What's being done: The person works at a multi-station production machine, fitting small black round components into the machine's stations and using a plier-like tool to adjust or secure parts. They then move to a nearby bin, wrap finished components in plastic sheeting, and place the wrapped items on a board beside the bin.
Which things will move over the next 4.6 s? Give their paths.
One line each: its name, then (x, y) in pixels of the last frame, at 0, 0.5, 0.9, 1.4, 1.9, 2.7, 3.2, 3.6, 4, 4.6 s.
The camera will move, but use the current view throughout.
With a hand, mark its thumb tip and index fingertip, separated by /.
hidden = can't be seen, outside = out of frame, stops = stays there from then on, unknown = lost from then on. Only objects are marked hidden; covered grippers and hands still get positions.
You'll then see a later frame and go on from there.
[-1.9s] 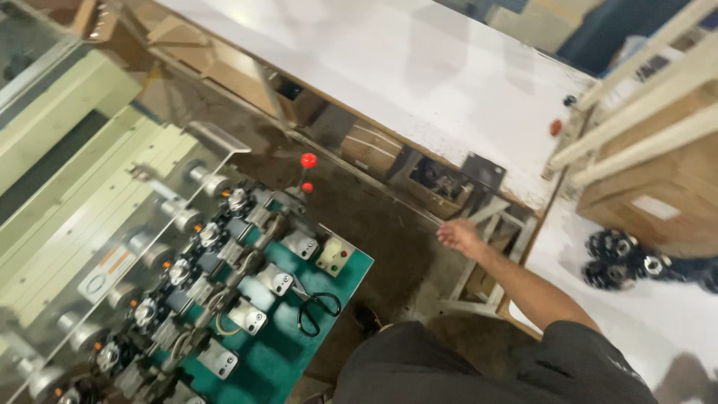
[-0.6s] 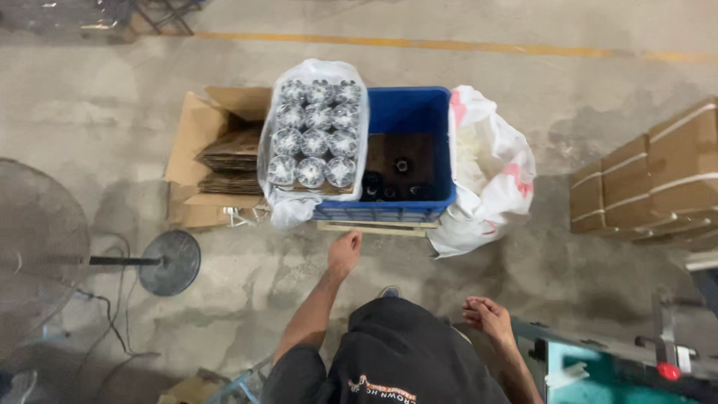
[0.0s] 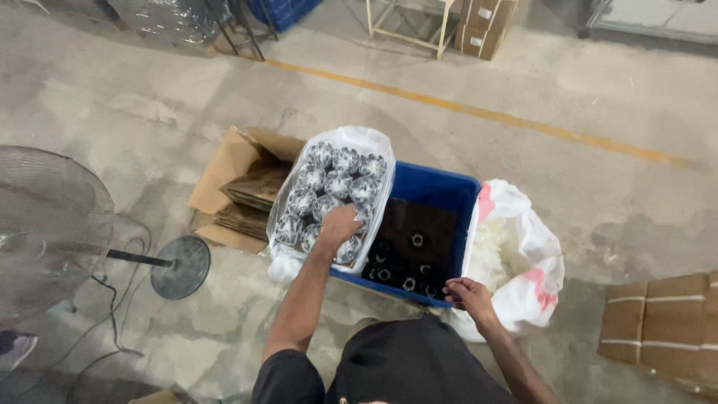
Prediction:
plastic-wrapped black round component: (360, 215) (358, 209) (403, 227) (420, 274) hidden hidden hidden hidden hidden hidden
plastic-wrapped black round component: (348, 249) (348, 249) (348, 249) (348, 249) (348, 249) (343, 250) (378, 227) (392, 238) (397, 228) hidden
bunch of empty clear plastic wrappers: hidden hidden hidden hidden (434, 289) (390, 280) (418, 264) (423, 266) (427, 269) (434, 273)
left hand: (361, 223)/(352, 217) (355, 199)/(353, 203) (379, 214)/(383, 216) (401, 261)/(403, 266) (349, 262)/(342, 257) (343, 265)/(335, 256) (365, 265)/(362, 263) (366, 233)/(393, 233) (375, 222)/(395, 217) (411, 269)/(410, 260)
right hand: (453, 284)/(448, 284) (405, 226)/(397, 224) (419, 221)/(406, 213) (434, 260)/(435, 263) (429, 276)/(435, 277) (358, 259)/(359, 261) (397, 233)/(400, 233) (400, 265)/(402, 261) (407, 243)/(403, 236) (419, 252)/(419, 256)

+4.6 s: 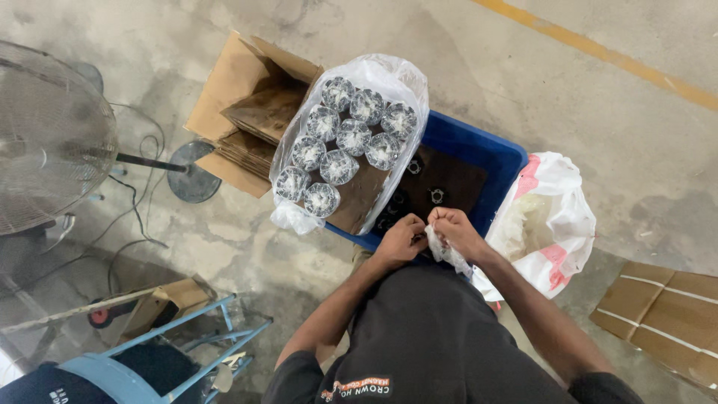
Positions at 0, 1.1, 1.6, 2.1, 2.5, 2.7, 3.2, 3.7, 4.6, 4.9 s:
plastic-wrapped black round component: (384, 150) (390, 179) (410, 220) hidden hidden hidden hidden hidden hidden hidden
plastic-wrapped black round component: (398, 119) (398, 119) (398, 119) (398, 119) (398, 117) (389, 167) (413, 224) hidden hidden hidden
plastic-wrapped black round component: (367, 105) (367, 105) (367, 105) (367, 105) (367, 105) (367, 105) (367, 105) (367, 105) (395, 164) (418, 198)
bunch of empty clear plastic wrappers: (449, 251) hidden (446, 245) (427, 189) (417, 178) (428, 246) (451, 253) (424, 215) (456, 243) (457, 254)
left hand: (424, 241)/(425, 232) (370, 170)/(390, 165) (397, 202)/(406, 203) (429, 204)/(435, 200) (371, 161)/(385, 156) (371, 155)/(396, 154) (409, 199)/(407, 209) (410, 198)/(422, 200) (372, 140)/(403, 130) (403, 172)/(432, 170)
right hand: (436, 225)/(436, 229) (391, 230)/(394, 224) (435, 205)/(429, 204) (405, 143)/(413, 139) (393, 142)/(399, 139) (391, 223)/(393, 217) (429, 211)/(427, 214) (402, 168)/(407, 165) (431, 193)/(428, 192) (434, 205)/(431, 201)

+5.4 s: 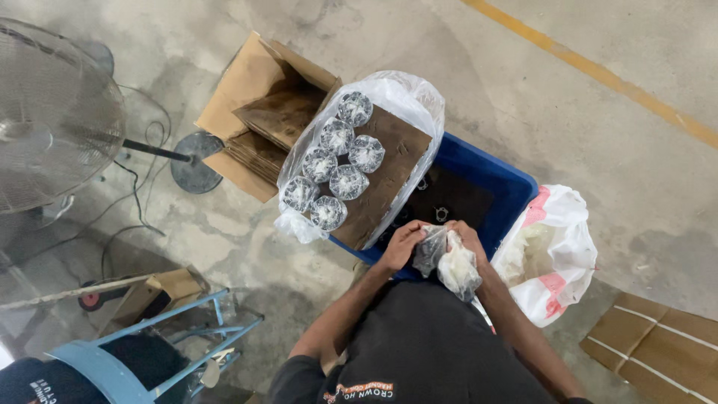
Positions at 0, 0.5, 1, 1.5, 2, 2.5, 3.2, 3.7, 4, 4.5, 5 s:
plastic-wrapped black round component: (366, 154) (366, 154) (367, 154) (421, 218) hidden hidden hidden hidden hidden hidden hidden
plastic-wrapped black round component: (348, 182) (348, 182) (348, 182) (348, 182) (348, 182) (349, 181) (389, 178) (431, 211) (430, 227) (421, 242) (437, 247)
bunch of empty clear plastic wrappers: (459, 270) (427, 242) (406, 208) (452, 267) (431, 269) (455, 251) (423, 241) (451, 251) (452, 263) (459, 258) (466, 277)
left hand: (424, 235)/(430, 234) (404, 210)/(407, 209) (361, 177)/(395, 171) (403, 195)/(415, 198) (411, 241)/(414, 236) (354, 191)/(354, 190) (375, 179)/(376, 181) (404, 206)/(403, 209) (403, 227)/(400, 230) (419, 222)/(423, 215) (426, 242)/(426, 235)
right hand: (445, 233)/(442, 236) (400, 196)/(402, 184) (382, 165)/(384, 167) (441, 216)/(435, 205) (421, 249)/(424, 249) (437, 221)/(437, 224) (413, 200)/(394, 201) (438, 214)/(429, 222) (444, 219)/(442, 229) (434, 217)/(433, 223) (444, 228)/(443, 237)

